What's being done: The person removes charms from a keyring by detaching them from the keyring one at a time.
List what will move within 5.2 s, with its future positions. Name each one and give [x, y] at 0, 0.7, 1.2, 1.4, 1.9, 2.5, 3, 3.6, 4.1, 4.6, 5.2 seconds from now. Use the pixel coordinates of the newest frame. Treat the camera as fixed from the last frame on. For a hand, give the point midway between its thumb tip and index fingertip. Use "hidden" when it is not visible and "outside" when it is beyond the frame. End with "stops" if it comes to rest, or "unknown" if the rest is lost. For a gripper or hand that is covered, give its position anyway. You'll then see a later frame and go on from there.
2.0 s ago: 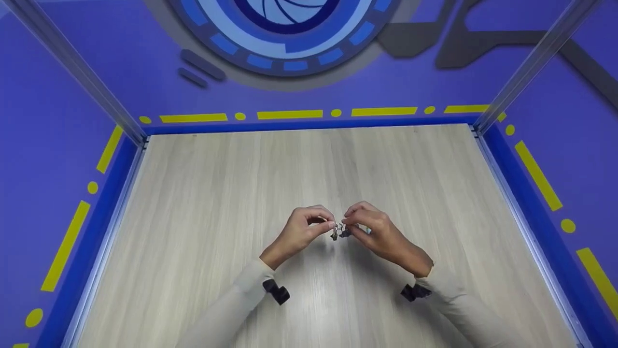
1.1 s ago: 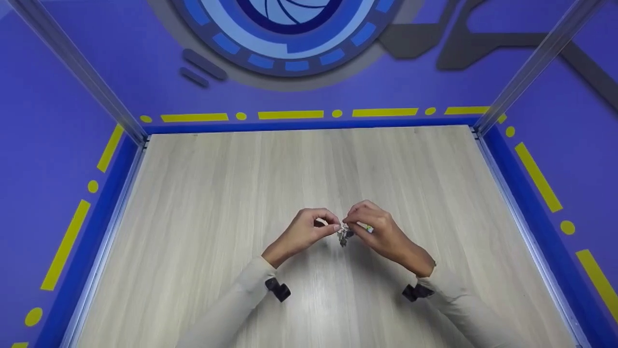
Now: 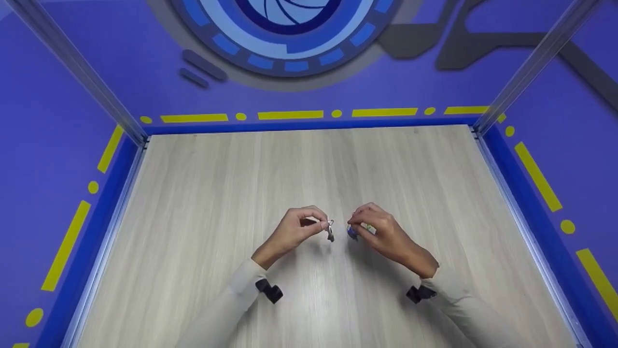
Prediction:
right hand: [354, 229] [345, 228] [342, 219] [342, 218] [339, 227] [333, 231] [333, 233] [338, 233] [342, 230] [339, 233] [336, 229]

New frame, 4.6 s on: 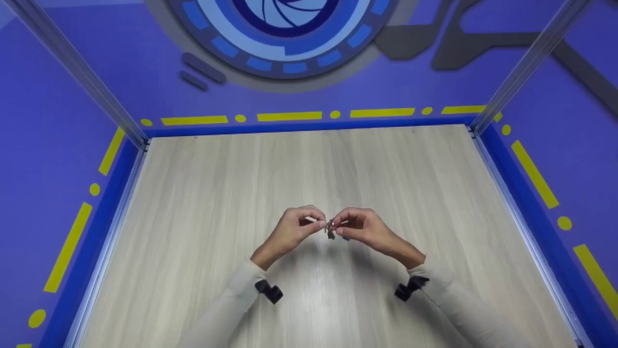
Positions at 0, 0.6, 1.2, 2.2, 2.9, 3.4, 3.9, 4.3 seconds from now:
olive and teal charm with ring: [331, 233] [328, 227] [338, 224] stops

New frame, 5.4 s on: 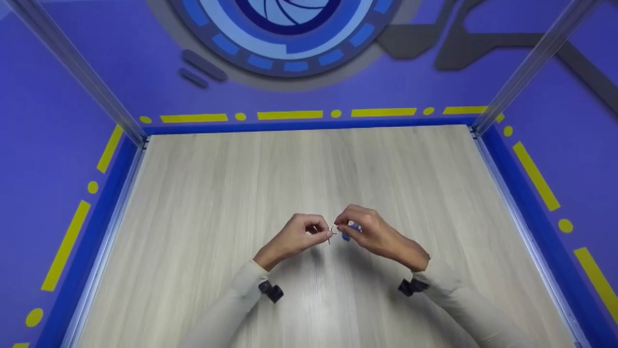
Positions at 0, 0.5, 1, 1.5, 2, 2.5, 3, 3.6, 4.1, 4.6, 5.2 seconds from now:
left hand: [333, 240] [330, 229] [331, 229] [332, 225] [334, 225] stops

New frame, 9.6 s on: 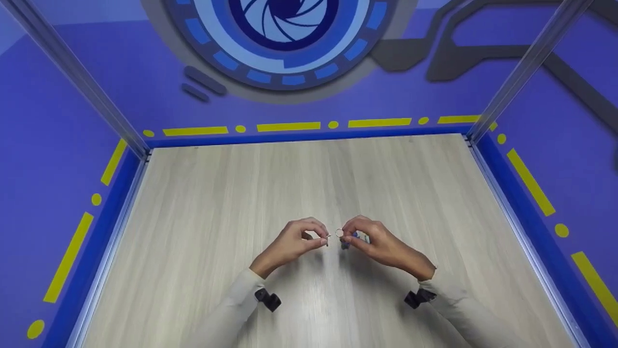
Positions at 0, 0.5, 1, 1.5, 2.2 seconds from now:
silver keyring clasp: [327, 239] [316, 245] [308, 251] [304, 250] [299, 236]
olive and teal charm with ring: [344, 243] [339, 255] [331, 256] [328, 250] [328, 249]
left hand: [331, 244] [318, 249] [311, 255] [305, 252] [302, 236]
right hand: [349, 245] [343, 258] [334, 243] [332, 233] [347, 231]

